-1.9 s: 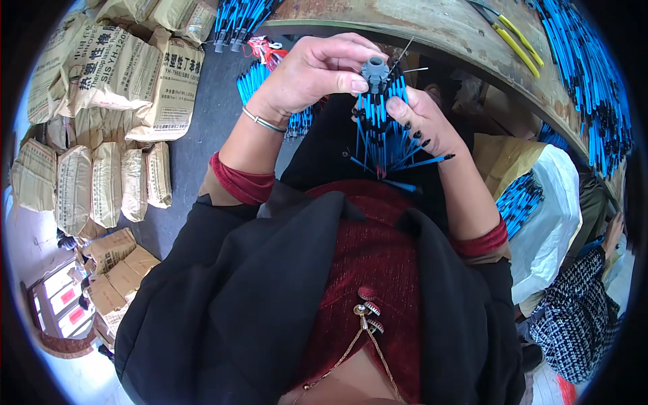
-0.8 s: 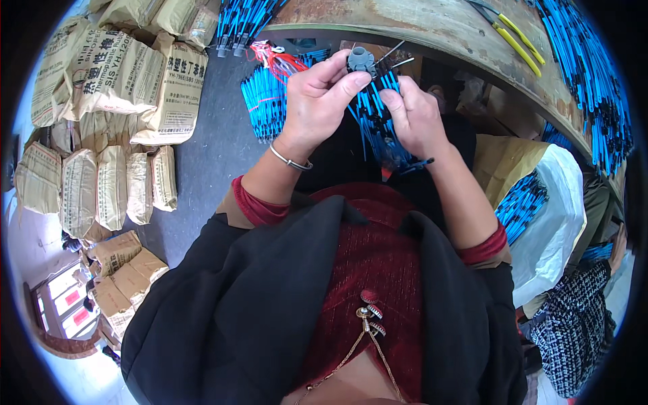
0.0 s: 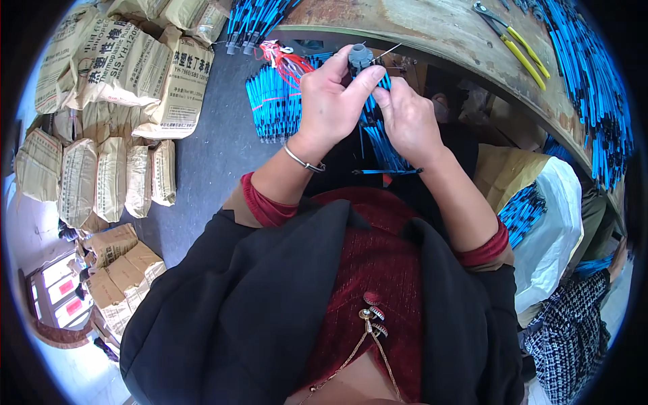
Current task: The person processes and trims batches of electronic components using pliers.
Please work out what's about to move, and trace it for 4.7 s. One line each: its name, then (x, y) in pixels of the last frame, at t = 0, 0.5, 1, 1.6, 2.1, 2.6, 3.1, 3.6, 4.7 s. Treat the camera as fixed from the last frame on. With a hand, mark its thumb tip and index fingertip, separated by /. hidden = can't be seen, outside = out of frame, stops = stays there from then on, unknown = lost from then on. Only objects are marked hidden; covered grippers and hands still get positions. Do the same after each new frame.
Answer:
blue umbrella rib assembly: (375, 119) (378, 124) (372, 124) (380, 135) (383, 137) (384, 132) (386, 130) (402, 146) (392, 144)
yellow-handled pliers: (514, 43) (514, 43) (514, 43) (514, 43) (514, 43) (514, 43) (514, 43) (501, 36) (480, 118)
left hand: (377, 74)/(369, 56) (374, 93)/(380, 74) (378, 83)/(372, 62) (391, 108)/(392, 84) (390, 93)/(393, 90) (400, 95)/(398, 88) (401, 94)/(398, 91) (433, 108)/(440, 103) (446, 134)/(435, 99)
right hand: (375, 90)/(387, 92) (380, 100)/(391, 102) (375, 94)/(378, 86) (391, 113)/(389, 103) (404, 112)/(404, 100) (406, 114)/(398, 102) (404, 111)/(396, 106) (511, 37)/(515, 22) (497, 131)/(487, 105)

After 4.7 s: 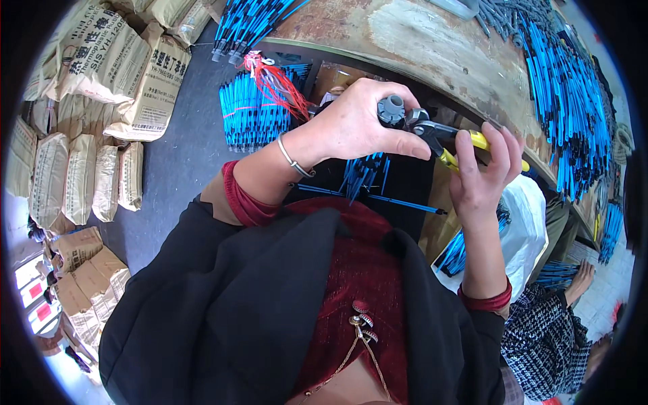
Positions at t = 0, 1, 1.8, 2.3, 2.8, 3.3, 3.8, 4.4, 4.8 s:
blue umbrella rib assembly: (367, 164) (375, 168) (379, 177) (380, 177) (379, 190) (374, 176) (373, 177) (375, 175) (375, 156)
yellow-handled pliers: (451, 143) (455, 172) (442, 213) (454, 183) (441, 224) (454, 183) (456, 188) (461, 188) (492, 158)
left hand: (418, 156)/(410, 123) (427, 170)/(435, 137) (414, 195)/(432, 171) (424, 181)/(433, 157) (421, 201)/(436, 174) (430, 176)/(430, 151) (424, 179)/(421, 156) (421, 179)/(421, 156) (409, 144)/(429, 105)
right hand: (466, 154)/(458, 131) (452, 214)/(468, 166) (459, 265)/(419, 232) (466, 219)/(460, 177) (451, 271)/(418, 253) (462, 220)/(460, 166) (454, 218)/(446, 197) (463, 212)/(461, 212) (455, 188)/(454, 168)

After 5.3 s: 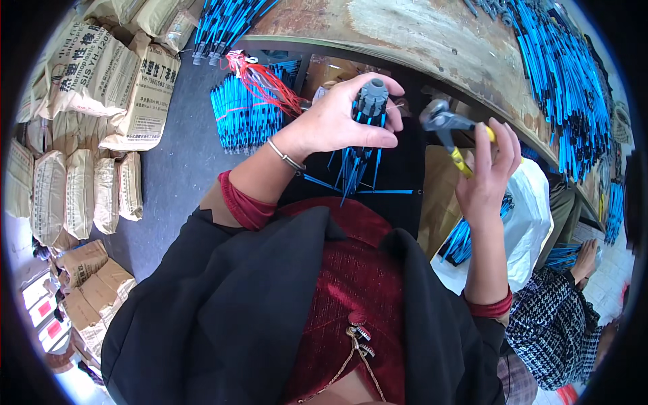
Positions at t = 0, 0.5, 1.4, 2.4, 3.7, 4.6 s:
blue umbrella rib assembly: (359, 152) (361, 160) (357, 182) (360, 177) (357, 155) (324, 107)
yellow-handled pliers: (462, 139) (450, 145) (429, 209) (427, 211) (416, 172) (485, 77)
left hand: (391, 150)/(404, 96) (401, 155)/(404, 121) (393, 186)/(409, 157) (399, 184)/(411, 156) (387, 150)/(397, 120) (274, 52)/(296, 31)
right hand: (473, 159)/(477, 122) (472, 159)/(451, 129) (429, 255)/(402, 221) (436, 260)/(407, 219) (424, 198)/(427, 175) (332, 203)/(380, 134)

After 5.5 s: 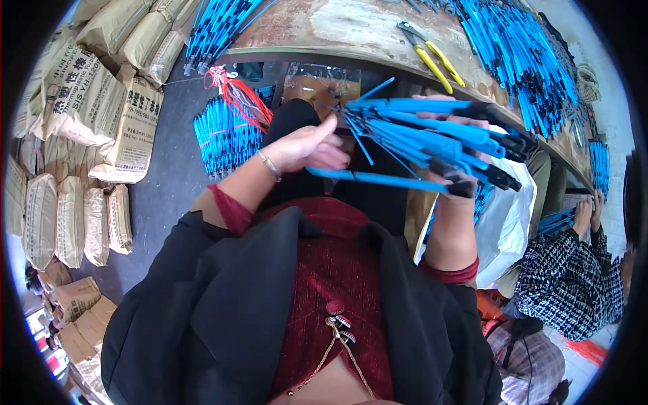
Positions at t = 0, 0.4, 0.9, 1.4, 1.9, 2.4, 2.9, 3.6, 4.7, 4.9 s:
blue umbrella rib assembly: (425, 140) (365, 157) (361, 159) (373, 144) (367, 160) (364, 149) (379, 144) (380, 142) (355, 142) (345, 145)
left hand: (330, 127)/(335, 140) (338, 157)/(340, 147) (344, 149)/(345, 141) (346, 134)/(341, 129) (340, 108)/(335, 111) (351, 124)/(344, 130) (364, 129)/(355, 136) (368, 129)/(369, 129) (349, 142)/(347, 136) (343, 146)/(343, 140)
right hand: (426, 140)/(439, 107) (360, 164)/(362, 136) (347, 163)/(367, 127) (374, 140)/(392, 118) (372, 159)/(385, 132) (369, 150)/(380, 116) (370, 137)/(390, 117) (390, 126)/(403, 115) (354, 144)/(363, 132) (353, 164)/(362, 123)

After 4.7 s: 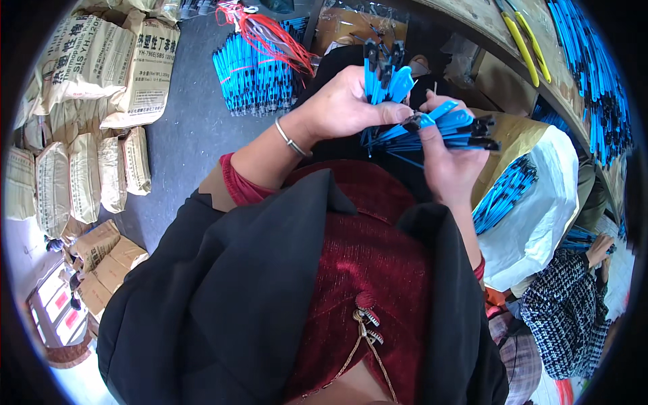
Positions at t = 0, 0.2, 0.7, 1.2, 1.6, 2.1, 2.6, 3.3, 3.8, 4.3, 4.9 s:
blue umbrella rib assembly: (415, 122) (402, 123) (399, 115) (402, 111) (408, 108) (418, 99) (412, 83) (364, 114) (370, 117) (377, 114) (377, 103)
gray plastic notched cap: hidden hidden hidden hidden hidden hidden hidden (377, 79) (376, 94) (383, 93) (385, 84)
left hand: (407, 121)/(404, 110) (400, 126)/(400, 115) (392, 124)/(392, 114) (401, 113)/(400, 110) (409, 107)/(403, 98) unknown
right hand: (414, 125)/(427, 109) (409, 152)/(429, 97) (392, 147)/(413, 86) (388, 131)/(398, 124) (386, 115)/(404, 114) (404, 113)/(421, 99) (409, 91)/(420, 87) (374, 130)/(377, 110) (370, 132)/(387, 119) (372, 128)/(391, 99) (374, 115)/(393, 83)

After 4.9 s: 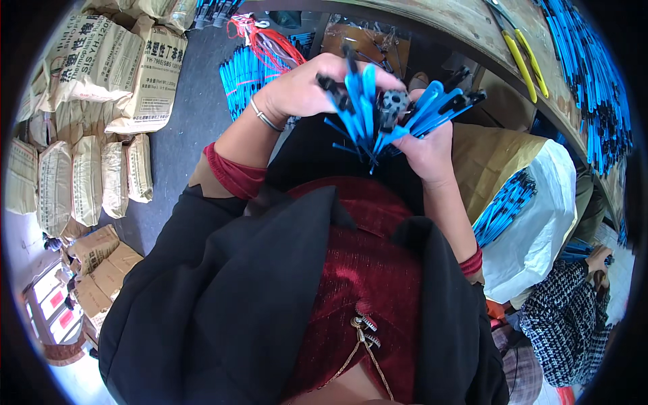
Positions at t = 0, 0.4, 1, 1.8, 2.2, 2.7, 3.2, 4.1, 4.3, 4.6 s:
blue umbrella rib assembly: (385, 122) (388, 120) (403, 153) (411, 161) (416, 165) (403, 152) (399, 120) stops
gray plastic notched cap: (393, 103) (391, 105) (402, 136) (418, 139) (419, 150) (408, 137) (403, 111) stops
left hand: (365, 120)/(398, 92) (379, 132)/(396, 97) (401, 151)/(412, 128) (411, 157)/(424, 132) (410, 161)/(432, 124) (409, 129)/(452, 79) (391, 135)/(398, 89) (405, 134)/(383, 103) (405, 134)/(383, 110) (403, 130)/(391, 105)
right hand: (381, 133)/(400, 102) (381, 133)/(398, 102) (426, 157)/(418, 137) (414, 158)/(422, 140) (413, 169)/(424, 144) (402, 164)/(389, 110) (388, 134)/(394, 89) (405, 124)/(428, 87) (407, 140)/(418, 110) (403, 133)/(407, 111)

